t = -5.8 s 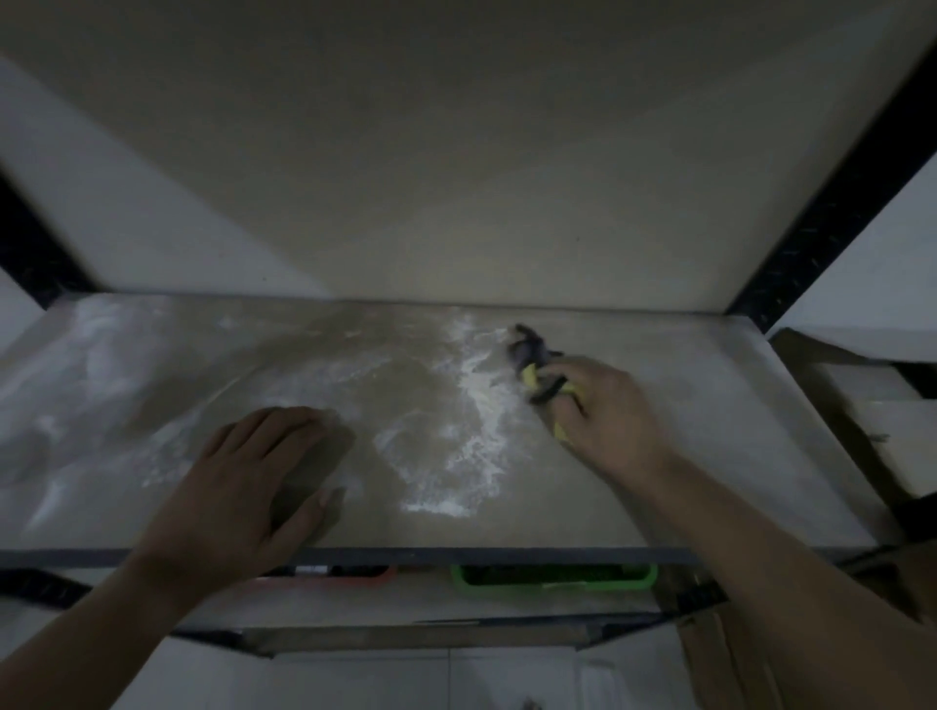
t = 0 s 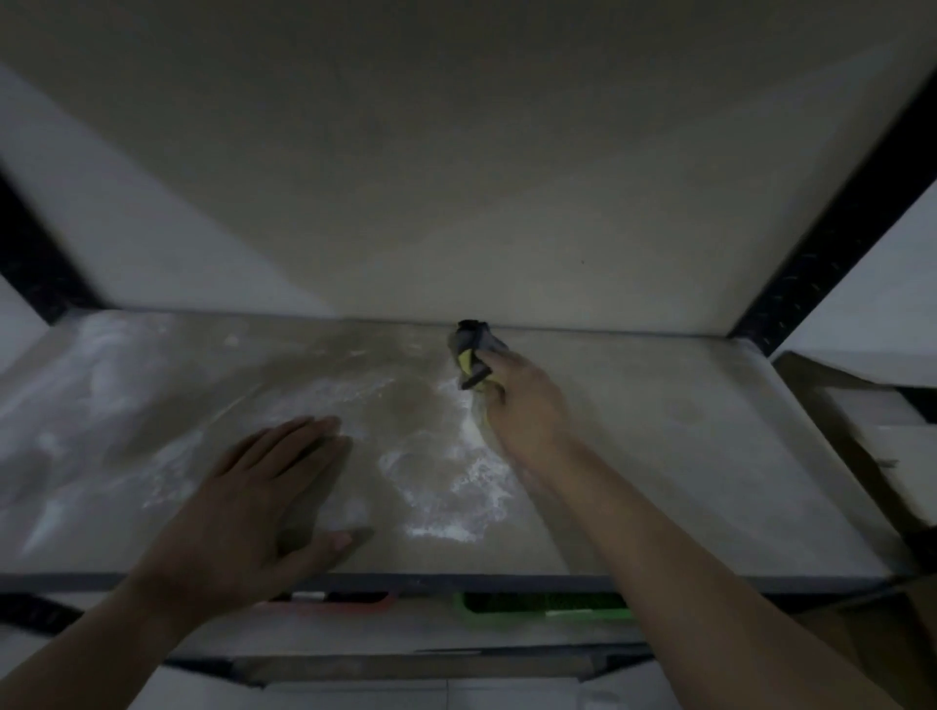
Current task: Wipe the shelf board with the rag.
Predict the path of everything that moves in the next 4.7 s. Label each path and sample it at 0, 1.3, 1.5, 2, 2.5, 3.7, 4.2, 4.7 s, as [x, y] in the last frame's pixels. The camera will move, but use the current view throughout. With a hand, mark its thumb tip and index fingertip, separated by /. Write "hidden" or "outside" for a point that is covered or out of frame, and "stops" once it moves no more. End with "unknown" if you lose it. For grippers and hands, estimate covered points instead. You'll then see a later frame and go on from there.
yellow and gray rag: [471, 366] [409, 355] [475, 330] [641, 401] [530, 436] [500, 419] [446, 397] [686, 382]
left hand: [336, 547]/[337, 446] [348, 530]/[342, 440] [346, 531]/[340, 439] [345, 533]/[340, 444] [351, 543]/[339, 441] stops
right hand: [492, 386]/[479, 347] [429, 359]/[403, 344] [486, 326]/[461, 317] [643, 409]/[641, 376] [536, 455]/[527, 409] [503, 421]/[477, 393] [461, 405]/[436, 383] [695, 379]/[684, 371]

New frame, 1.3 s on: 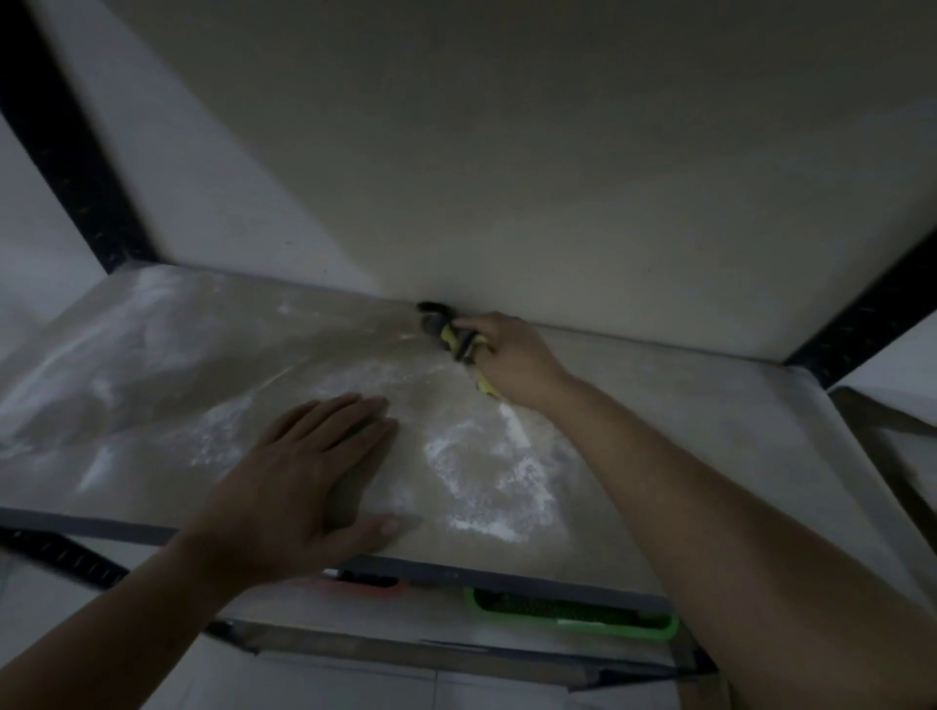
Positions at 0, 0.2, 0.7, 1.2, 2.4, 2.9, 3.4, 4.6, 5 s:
yellow and gray rag: [460, 344] [533, 326] [695, 418] [581, 441] [552, 419] [497, 390] [744, 405] [526, 352] [585, 371]
right hand: [480, 350]/[454, 332] [544, 323]/[520, 311] [700, 427]/[696, 393] [587, 461]/[580, 412] [555, 422]/[530, 390] [514, 400]/[488, 375] [757, 402]/[742, 393] [540, 345]/[510, 313] [590, 392]/[599, 354]

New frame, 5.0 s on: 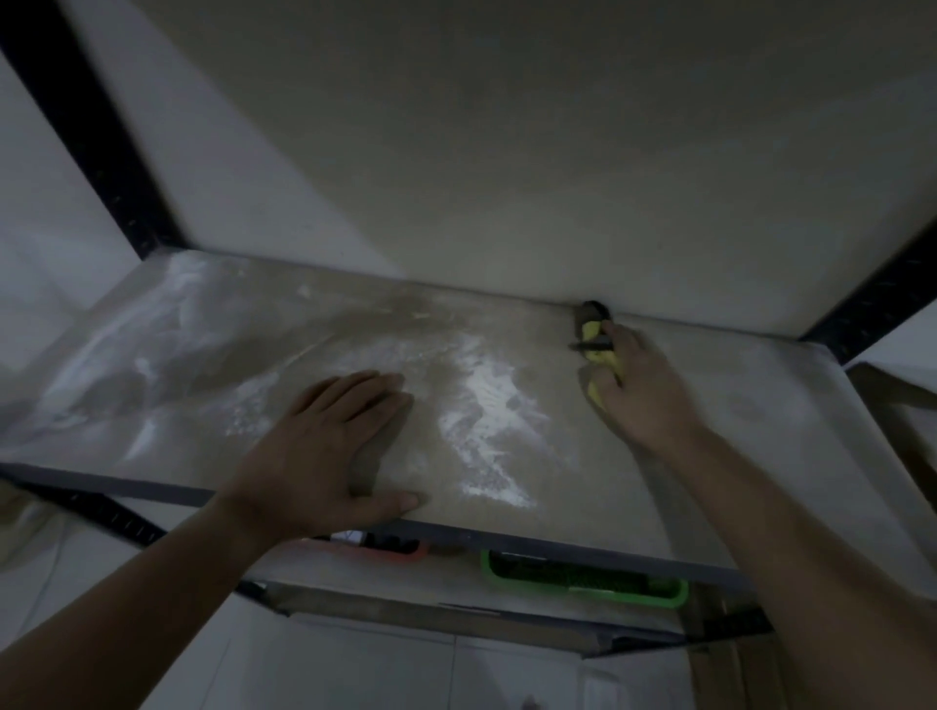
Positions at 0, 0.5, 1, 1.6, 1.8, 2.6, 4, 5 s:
yellow and gray rag: [596, 348] [568, 368] [613, 404] [561, 418] [514, 401] [606, 332] [505, 310] [573, 320]
left hand: [417, 495]/[404, 395] [417, 493]/[403, 395] [413, 493]/[402, 392] [287, 470]/[291, 394] [290, 438]/[290, 382] [301, 441]/[307, 393] [302, 445]/[312, 395] [302, 448]/[309, 395]
right hand: [600, 370]/[610, 332] [565, 392]/[570, 351] [620, 432]/[626, 404] [559, 445]/[572, 410] [515, 427]/[533, 368] [608, 353]/[617, 330] [515, 323]/[496, 304] [579, 338]/[585, 310]

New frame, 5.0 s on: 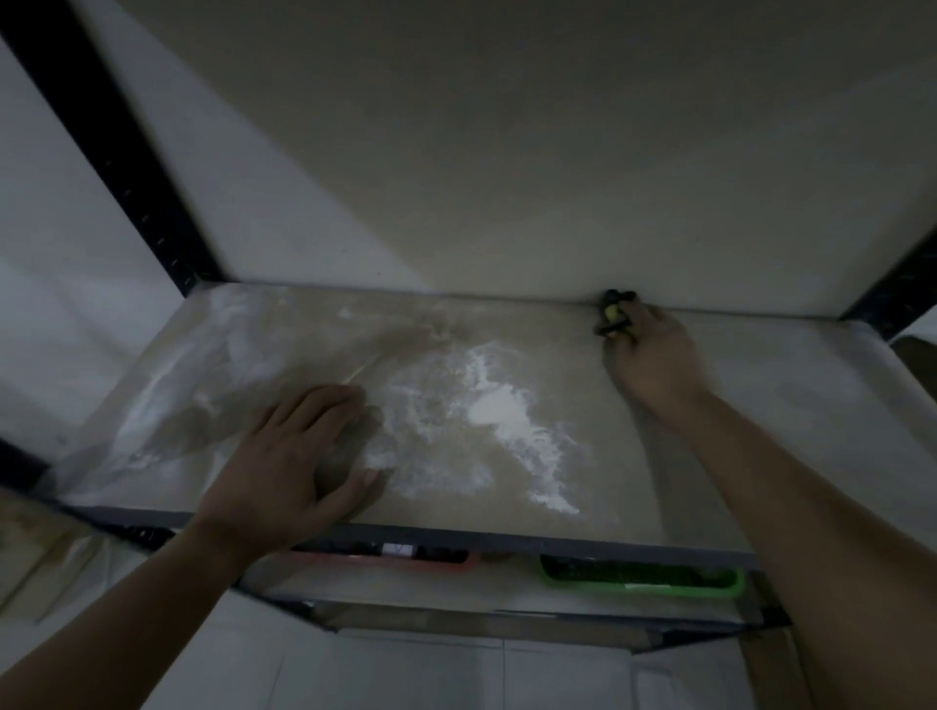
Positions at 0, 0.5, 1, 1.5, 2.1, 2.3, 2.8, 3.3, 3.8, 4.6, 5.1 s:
yellow and gray rag: [615, 319] [546, 294] [445, 317] [541, 314] [641, 455] [564, 458] [529, 369] [464, 383] [693, 410] [706, 373] [533, 336]
right hand: [623, 336]/[625, 308] [559, 304]/[546, 281] [459, 314]/[439, 304] [553, 303]/[525, 280] [641, 466]/[633, 426] [555, 472]/[553, 431] [548, 352]/[534, 335] [466, 399]/[448, 381] [705, 424]/[697, 388] [716, 373]/[724, 362] [547, 325]/[533, 305]

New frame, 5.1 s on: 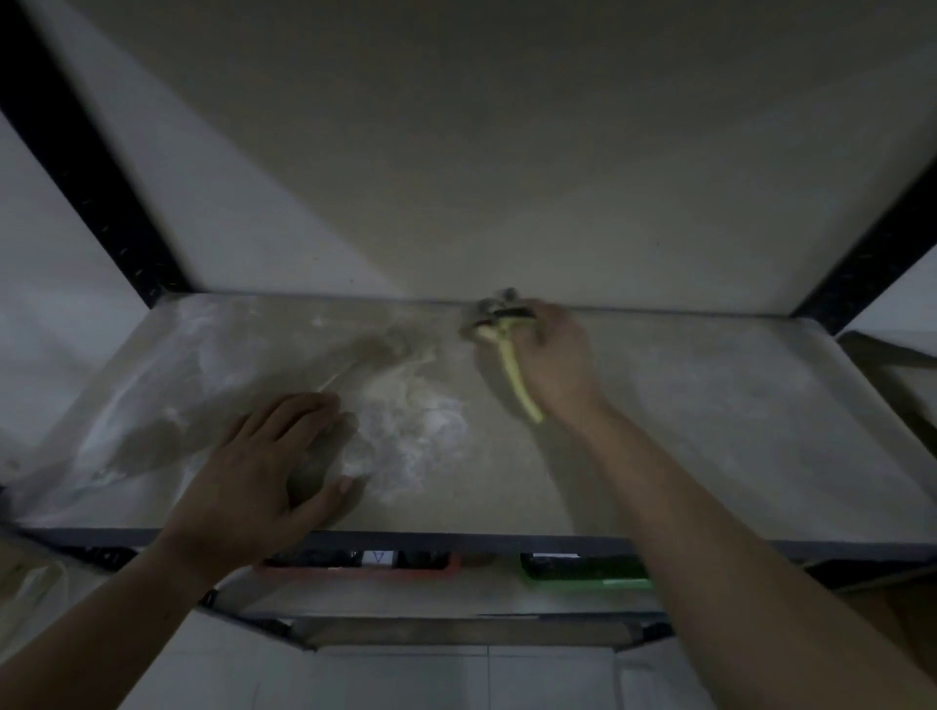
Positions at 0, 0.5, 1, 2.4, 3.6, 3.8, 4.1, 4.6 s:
yellow and gray rag: [504, 340] [422, 358] [711, 431] [573, 380] [542, 361] [447, 384] [492, 327] [424, 304]
left hand: [349, 475]/[339, 416] [349, 477]/[341, 418] [348, 477]/[341, 420] [349, 477]/[341, 420] [348, 471]/[337, 421] [347, 471]/[343, 421] [188, 452]/[188, 412] [182, 445]/[191, 400]
right hand: [517, 328]/[503, 310] [426, 367]/[421, 343] [724, 400]/[712, 387] [584, 361]/[564, 341] [549, 364]/[542, 347] [454, 386]/[441, 364] [491, 338]/[504, 317] [439, 317]/[432, 293]

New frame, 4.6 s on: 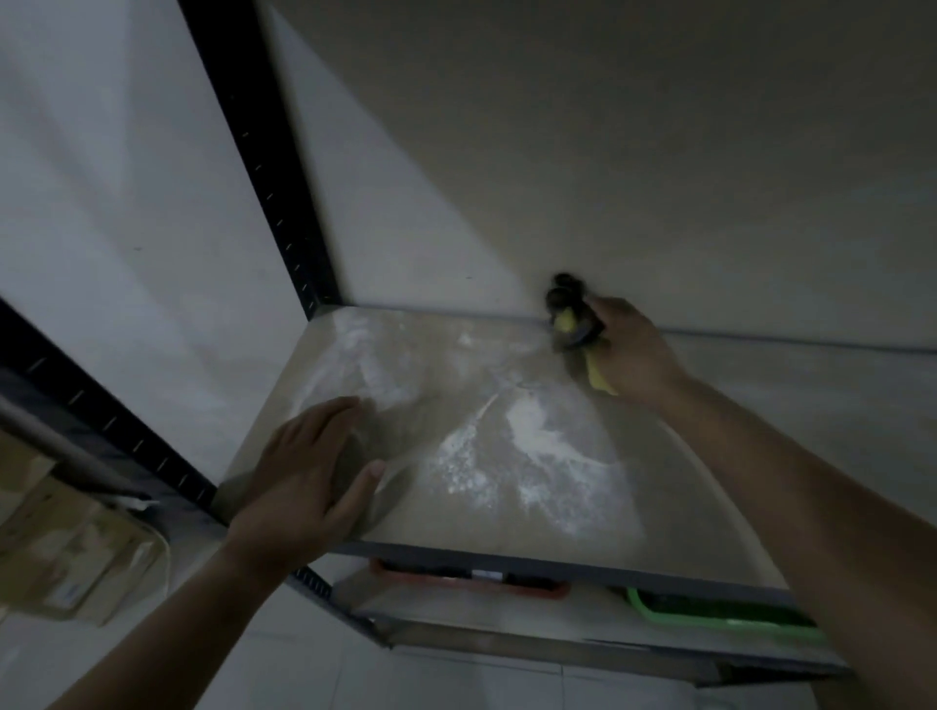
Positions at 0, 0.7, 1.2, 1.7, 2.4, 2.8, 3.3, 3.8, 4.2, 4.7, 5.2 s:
yellow and gray rag: [575, 326] [463, 336] [676, 388] [562, 426] [573, 405] [592, 372] [597, 406] [590, 364] [542, 377] [711, 385] [461, 417]
right hand: [594, 341]/[582, 315] [479, 343]/[469, 335] [673, 380]/[654, 356] [560, 442]/[566, 402] [574, 403]/[573, 396] [608, 351]/[601, 345] [603, 417]/[606, 381] [609, 362]/[600, 326] [541, 403]/[551, 369] [718, 367]/[719, 350] [467, 408]/[447, 385]

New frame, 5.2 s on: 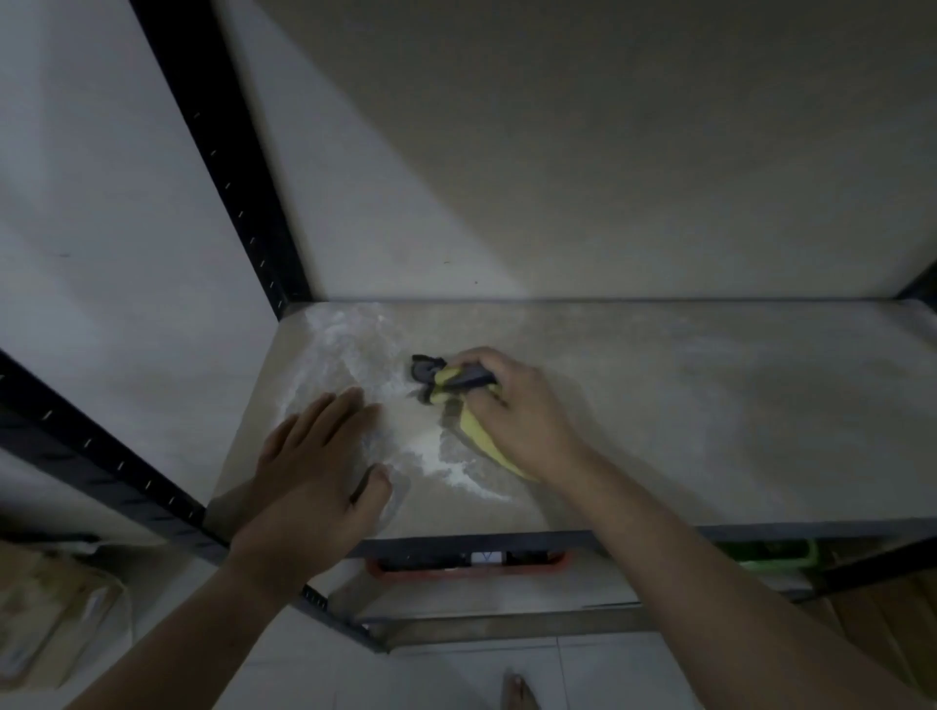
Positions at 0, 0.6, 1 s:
yellow and gray rag: [466, 401] [637, 339] [606, 345]
right hand: [470, 391]/[447, 370] [636, 358]/[629, 333] [611, 342]/[594, 321]

